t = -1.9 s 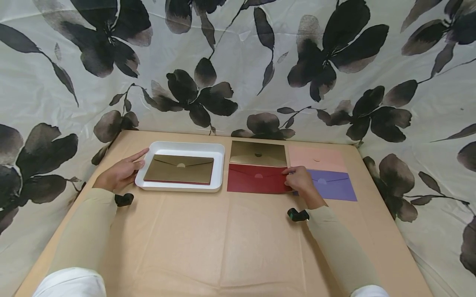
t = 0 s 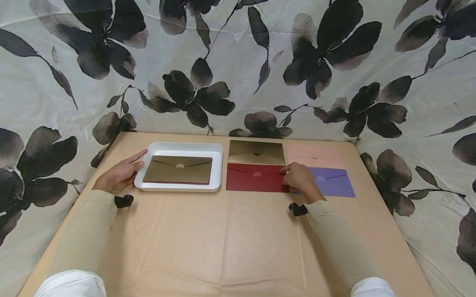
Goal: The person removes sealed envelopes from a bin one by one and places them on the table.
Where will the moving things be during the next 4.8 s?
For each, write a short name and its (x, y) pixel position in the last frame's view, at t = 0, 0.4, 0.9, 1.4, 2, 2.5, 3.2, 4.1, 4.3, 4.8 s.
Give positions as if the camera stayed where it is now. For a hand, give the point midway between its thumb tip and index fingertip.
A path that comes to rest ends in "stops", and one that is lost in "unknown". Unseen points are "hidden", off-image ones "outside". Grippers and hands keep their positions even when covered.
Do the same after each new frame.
right hand: (281, 177) (279, 177) (269, 174) (255, 170) (236, 167) (220, 166) (203, 162) (205, 156) (205, 156) (199, 158)

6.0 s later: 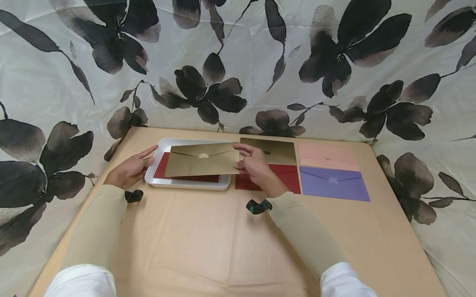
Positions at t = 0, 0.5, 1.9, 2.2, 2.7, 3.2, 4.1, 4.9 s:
gold envelope with round seal: (203, 160) (215, 162) (247, 175) (254, 176) (264, 179) (278, 182) (297, 188) (314, 192)
right hand: (231, 154) (245, 156) (276, 169) (283, 171) (293, 174) (308, 179) (327, 184) (346, 191)

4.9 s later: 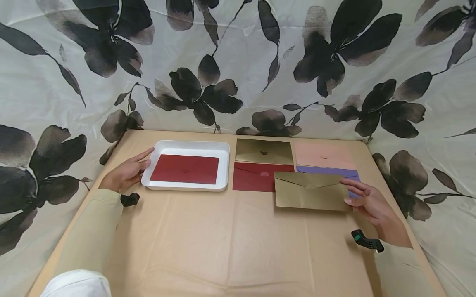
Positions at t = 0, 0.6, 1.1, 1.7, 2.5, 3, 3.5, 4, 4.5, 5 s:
gold envelope with round seal: (311, 191) (321, 196) (328, 201) (333, 205) (338, 212) stops
right hand: (342, 190) (354, 196) (360, 202) (364, 207) (369, 214) (370, 216) unknown

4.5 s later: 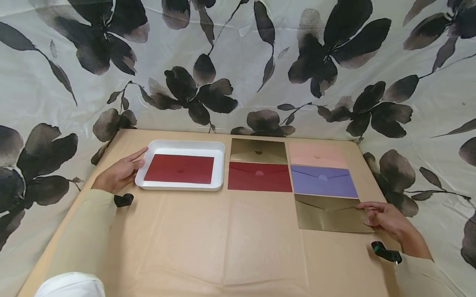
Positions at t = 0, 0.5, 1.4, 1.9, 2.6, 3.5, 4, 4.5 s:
right hand: (360, 217) (361, 217) (362, 216) (357, 215) (341, 201) (293, 185) (270, 176) (251, 169)

